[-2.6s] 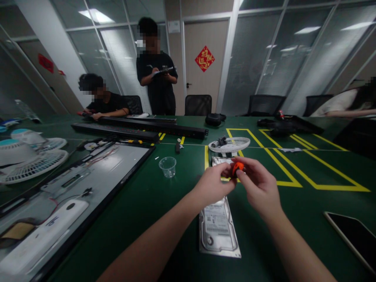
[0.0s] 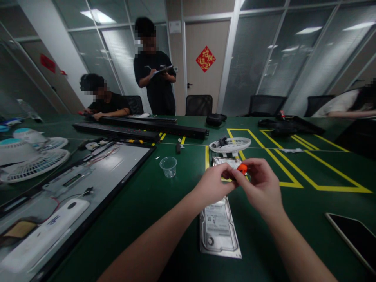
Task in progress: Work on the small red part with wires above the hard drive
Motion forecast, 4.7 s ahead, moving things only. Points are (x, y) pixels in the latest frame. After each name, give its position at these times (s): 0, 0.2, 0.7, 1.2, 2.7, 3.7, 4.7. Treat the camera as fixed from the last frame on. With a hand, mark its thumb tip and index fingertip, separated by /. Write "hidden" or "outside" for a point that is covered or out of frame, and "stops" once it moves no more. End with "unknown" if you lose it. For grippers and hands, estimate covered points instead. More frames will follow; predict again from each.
right hand: (233, 170)/(241, 165) (238, 170)/(236, 159) (238, 171)/(235, 159) (237, 170)/(236, 159) (236, 170)/(238, 162) stops

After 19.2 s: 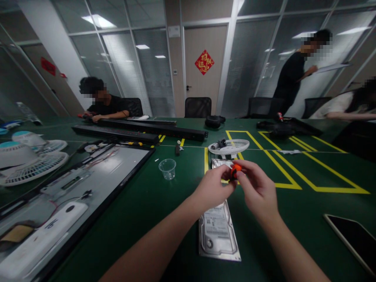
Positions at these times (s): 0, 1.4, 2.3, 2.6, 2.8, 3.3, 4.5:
right hand: (237, 172)/(235, 163) (237, 172)/(234, 162) (234, 173)/(236, 165) (233, 174)/(233, 165) (231, 171)/(235, 168) (230, 173)/(235, 175) (236, 175)/(224, 175)

